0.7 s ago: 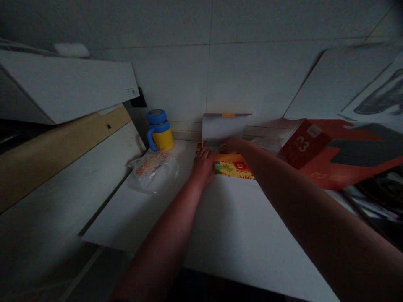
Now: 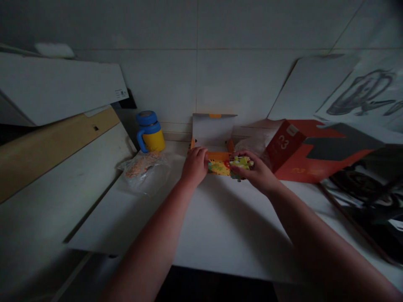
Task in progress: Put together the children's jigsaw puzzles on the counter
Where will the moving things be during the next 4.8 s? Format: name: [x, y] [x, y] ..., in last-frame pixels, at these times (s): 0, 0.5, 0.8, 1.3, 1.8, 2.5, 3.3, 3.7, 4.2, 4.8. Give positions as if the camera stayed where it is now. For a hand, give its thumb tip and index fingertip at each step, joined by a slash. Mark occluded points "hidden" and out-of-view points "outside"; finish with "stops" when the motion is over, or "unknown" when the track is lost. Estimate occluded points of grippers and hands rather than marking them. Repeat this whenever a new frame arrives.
stack of jigsaw pieces: [241, 164] [225, 179] [226, 181] [226, 183] [227, 183] [226, 182] [223, 176] [222, 170] stops
left hand: [207, 158]/[209, 151] [231, 198]/[224, 168] [231, 199]/[226, 170] [232, 199]/[228, 173] [232, 200]/[228, 173] [224, 201]/[224, 173] [227, 180]/[221, 169] [222, 165]/[223, 164] [227, 169]/[227, 167] [232, 171]/[225, 167]
right hand: [231, 167]/[234, 156] [222, 195]/[225, 168] [224, 201]/[227, 168] [226, 197]/[226, 171] [226, 197]/[225, 173] [223, 197]/[227, 176] [225, 191]/[227, 170] [230, 177]/[231, 167] [229, 179]/[228, 166] [233, 175]/[234, 172]

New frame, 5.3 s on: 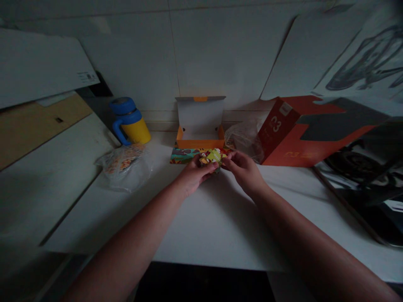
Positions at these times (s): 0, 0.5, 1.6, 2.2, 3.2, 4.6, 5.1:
stack of jigsaw pieces: [211, 159] [210, 158] [192, 149] [199, 154] [196, 153] [196, 153] [201, 158]
yellow-green jigsaw piece: hidden hidden [211, 181] [213, 179] [213, 179] [209, 171] [200, 175]
red fire-engine jigsaw piece: hidden hidden hidden hidden [227, 176] [221, 172] [212, 173]
left hand: [218, 164]/[213, 155] [219, 167]/[212, 155] [199, 150]/[193, 145] [207, 157]/[199, 150] [204, 154]/[198, 149] [204, 153]/[198, 149] [212, 161]/[205, 150]
right hand: [224, 158]/[226, 161] [227, 155]/[227, 158] [222, 180]/[213, 179] [218, 169]/[218, 170] [231, 177]/[243, 185] [225, 174]/[225, 170] [224, 161]/[223, 158]

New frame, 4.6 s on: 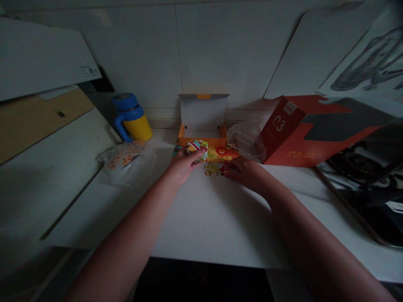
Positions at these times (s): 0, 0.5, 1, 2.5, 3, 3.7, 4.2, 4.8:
stack of jigsaw pieces: [198, 150] [203, 155] [210, 163] [201, 154] [201, 154] [203, 155] [209, 159] [199, 154]
yellow-green jigsaw piece: [212, 169] [204, 171] stops
left hand: [207, 150]/[200, 146] [214, 158]/[207, 148] [223, 168]/[218, 161] [207, 151]/[203, 149] [208, 150]/[202, 149] [212, 155]/[205, 151] [218, 162]/[213, 154] [206, 149]/[200, 148]
right hand: [226, 173]/[227, 168] [226, 159]/[225, 157] [217, 176]/[216, 159] [234, 169]/[231, 168] [228, 170]/[229, 170] [219, 165]/[218, 153] [217, 170]/[219, 154] [238, 160]/[234, 157]

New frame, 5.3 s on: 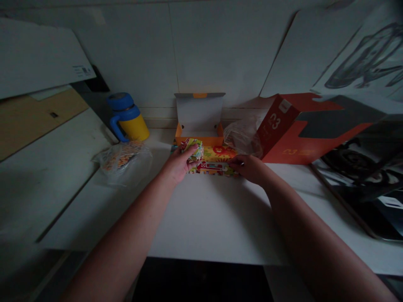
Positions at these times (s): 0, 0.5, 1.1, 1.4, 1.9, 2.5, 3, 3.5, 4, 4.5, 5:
stack of jigsaw pieces: [193, 150] [190, 147] [176, 141] [176, 140] [176, 141] [176, 141] [186, 145] [206, 157] [202, 157] [193, 151] [193, 151]
yellow-green jigsaw piece: [193, 169] [190, 169] [183, 168] [181, 167] [181, 167] [181, 167] [181, 167] [181, 167] [181, 167] hidden hidden
red fire-engine jigsaw piece: [203, 168] [200, 168] [196, 168] stops
red striped jigsaw piece: [216, 169] [210, 169] [209, 169] stops
lime-green jigsaw piece: [230, 169] [224, 169] [222, 169] [221, 168] [222, 169] [221, 169] [216, 169] stops
green patterned jigsaw piece: hidden hidden hidden hidden hidden hidden hidden hidden [217, 154] [237, 168] [232, 170]
left hand: [199, 146]/[194, 145] [192, 141]/[188, 141] [176, 133]/[175, 134] [175, 133]/[172, 133] [176, 133]/[173, 133] [177, 134]/[174, 134] [188, 140]/[183, 139] [218, 164]/[211, 155] [214, 160]/[207, 153] [201, 150]/[194, 148] [201, 149]/[194, 147]
right hand: [232, 165]/[229, 166] [228, 164]/[225, 164] [225, 172]/[222, 166] [225, 173]/[222, 165] [225, 174]/[222, 167] [226, 175]/[222, 167] [218, 173]/[215, 165] [217, 159]/[218, 158] [224, 152]/[226, 157] [241, 158]/[237, 161] [234, 163]/[226, 162]

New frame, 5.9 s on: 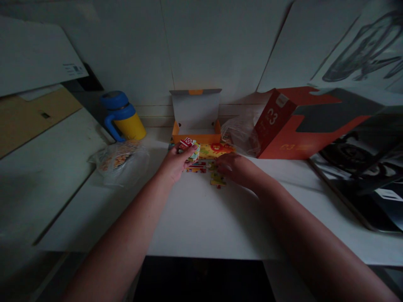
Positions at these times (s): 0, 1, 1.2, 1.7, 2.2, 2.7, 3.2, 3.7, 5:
stack of jigsaw pieces: [190, 148] [189, 148] [189, 148] [188, 148] [188, 148] [189, 148] [193, 151] [202, 156] [181, 143]
lime-green jigsaw piece: [217, 179] [219, 180] [219, 180] [219, 180] [218, 181] [213, 167] stops
green patterned jigsaw piece: hidden [236, 170] [237, 172] [233, 179] [233, 180] [225, 167] stops
left hand: [197, 147]/[191, 145] [197, 146]/[191, 145] [197, 147]/[190, 146] [197, 146]/[190, 145] [197, 146]/[190, 145] [197, 146]/[190, 145] [203, 151]/[196, 147] [213, 164]/[207, 152] [191, 144]/[182, 139]
right hand: [218, 169]/[213, 167] [233, 174]/[235, 170] [235, 177]/[233, 174] [231, 187]/[228, 177] [227, 188]/[228, 179] [224, 172]/[219, 165] [216, 165]/[213, 152] [211, 162]/[215, 159] [228, 146]/[233, 146]

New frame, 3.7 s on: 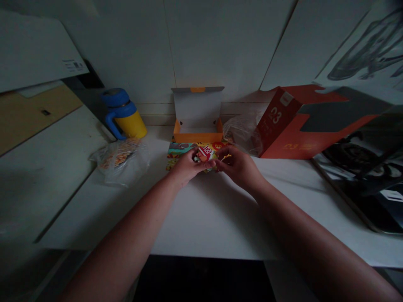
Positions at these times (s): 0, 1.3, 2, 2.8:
stack of jigsaw pieces: [204, 155] [182, 142] [169, 140] [173, 142]
red and white jigsaw piece: hidden [225, 141] [193, 156] [215, 150]
left hand: [214, 163]/[209, 151] [192, 143]/[183, 138] [179, 137]/[171, 136] [182, 138]/[175, 137]
right hand: [213, 161]/[217, 158] [230, 145]/[235, 145] [203, 155]/[203, 155] [221, 150]/[219, 148]

